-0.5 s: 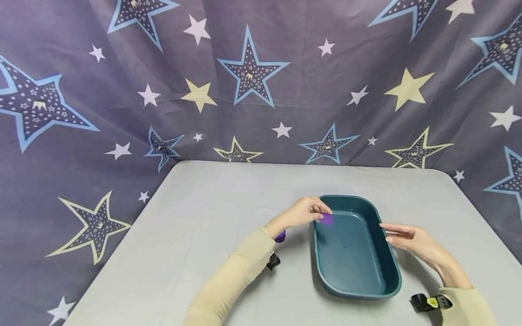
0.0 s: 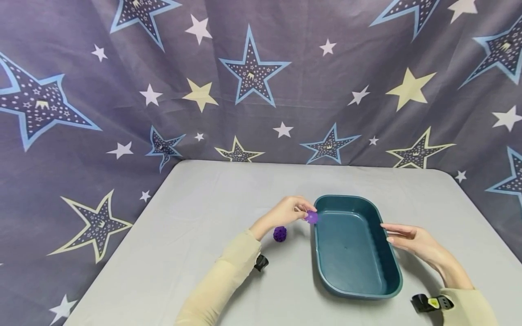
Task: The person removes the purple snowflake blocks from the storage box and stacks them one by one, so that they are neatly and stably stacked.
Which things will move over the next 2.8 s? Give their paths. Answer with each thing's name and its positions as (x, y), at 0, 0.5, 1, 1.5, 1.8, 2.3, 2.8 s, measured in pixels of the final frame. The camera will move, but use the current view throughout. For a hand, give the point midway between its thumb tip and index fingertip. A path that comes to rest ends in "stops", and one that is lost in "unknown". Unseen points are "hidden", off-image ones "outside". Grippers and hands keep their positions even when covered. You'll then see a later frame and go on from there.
purple snowflake block: (312, 217) (300, 220) (289, 224) (282, 228) (282, 229) (280, 230) hidden
left hand: (305, 212) (293, 215) (283, 220) (276, 223) stops

